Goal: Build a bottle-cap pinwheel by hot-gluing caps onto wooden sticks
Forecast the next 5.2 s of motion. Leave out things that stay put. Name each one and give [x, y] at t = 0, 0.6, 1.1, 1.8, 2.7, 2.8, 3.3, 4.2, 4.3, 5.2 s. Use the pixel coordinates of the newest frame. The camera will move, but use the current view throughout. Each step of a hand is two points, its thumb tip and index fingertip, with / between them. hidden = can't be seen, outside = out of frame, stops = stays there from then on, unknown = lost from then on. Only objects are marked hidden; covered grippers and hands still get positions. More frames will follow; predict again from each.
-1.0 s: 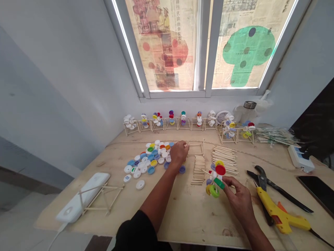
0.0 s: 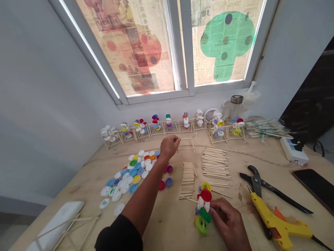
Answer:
multicolored bottle-cap pinwheel: [204, 208] [202, 211] [202, 209] [203, 209] [202, 209] [202, 208] [203, 207] [206, 206] [205, 206] [188, 184]
wooden stick stand: [186, 142] [198, 134] stops
left hand: [179, 140]/[180, 144] [190, 133]/[191, 136] [189, 135]/[189, 137] [188, 146]/[189, 146] [189, 141]/[189, 143] [190, 141]/[190, 143] [190, 141]/[191, 141] [186, 202]/[191, 202] [186, 202]/[190, 203] [179, 183]/[181, 186]
right hand: [209, 209]/[207, 212] [209, 211]/[205, 210] [209, 209]/[207, 215] [210, 209]/[208, 215] [209, 208]/[208, 215] [209, 208]/[207, 214] [209, 209]/[208, 215] [213, 211]/[211, 209] [211, 211]/[209, 208] [213, 201]/[211, 193]

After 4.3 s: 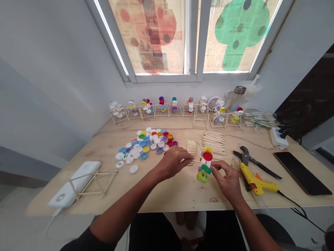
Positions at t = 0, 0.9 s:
multicolored bottle-cap pinwheel: [205, 165] [194, 148]
left hand: [192, 160]/[194, 162] [188, 146]/[189, 149]
right hand: [210, 166]/[208, 166] [213, 160]/[210, 157]

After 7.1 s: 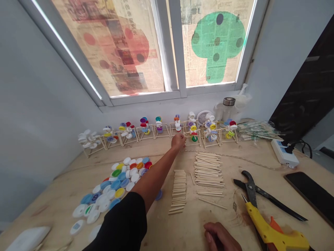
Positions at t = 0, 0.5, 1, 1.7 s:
left hand: [186, 138]/[186, 140] [187, 138]/[187, 139] [184, 139]/[184, 136] [200, 144]/[199, 147]

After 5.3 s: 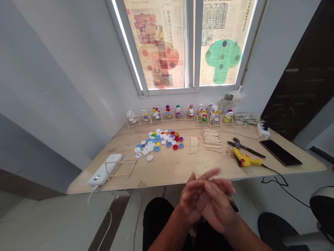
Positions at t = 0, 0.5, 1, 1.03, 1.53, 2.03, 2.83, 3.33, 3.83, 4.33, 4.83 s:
short wooden stick: [201, 141] [201, 141] [201, 141] [201, 141] [201, 141] [201, 141] [201, 141] [201, 141] [202, 139] [202, 139] [192, 135]
left hand: [190, 169]/[210, 167] [224, 189]/[236, 184] [192, 149]/[205, 144] [194, 153]/[211, 150] [225, 189]/[238, 192] [248, 211]/[254, 205] [202, 158]/[205, 157] [199, 138]/[200, 141] [201, 137]/[199, 140] [200, 135]/[198, 138] [189, 134]/[190, 137]
right hand: [206, 188]/[187, 189] [216, 167]/[206, 169] [205, 183]/[192, 175] [205, 181]/[192, 178] [214, 180]/[208, 180] [221, 221]/[219, 230] [216, 159]/[214, 159] [212, 150]/[212, 151] [212, 149]/[210, 149] stops

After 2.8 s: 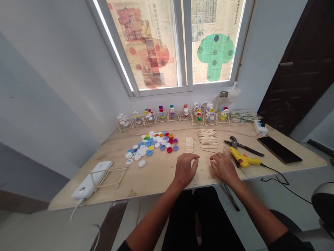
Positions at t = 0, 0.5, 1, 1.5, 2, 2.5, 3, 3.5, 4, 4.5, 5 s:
short wooden stick: [198, 142] [198, 142] [198, 140] [198, 140] [188, 136] [188, 139] hidden hidden hidden hidden hidden
left hand: [197, 161]/[201, 160] [195, 138]/[196, 141] [197, 137]/[195, 140] [196, 135]/[194, 139] [185, 135]/[185, 137] [184, 136]/[188, 138] [183, 138]/[188, 140] [184, 140]/[189, 141] stops
right hand: [213, 161]/[211, 160] [209, 151]/[208, 152] stops

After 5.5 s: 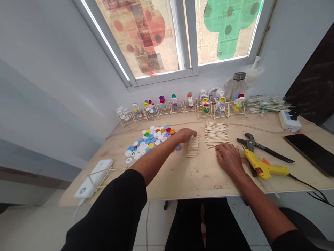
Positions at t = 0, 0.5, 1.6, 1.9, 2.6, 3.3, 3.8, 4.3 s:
left hand: [188, 138]/[195, 138] [187, 139]/[195, 139] [188, 140]/[192, 133] [183, 151]/[182, 143] [180, 154]/[180, 146] [181, 188]/[186, 177] outside/[260, 222] [173, 176]/[165, 164]
right hand: [218, 151]/[216, 150] [218, 151]/[216, 150] [218, 151]/[217, 151] [218, 151]/[217, 151] [218, 152]/[217, 151] [219, 152]/[217, 151] [226, 153]/[222, 152] [233, 179]/[228, 176]

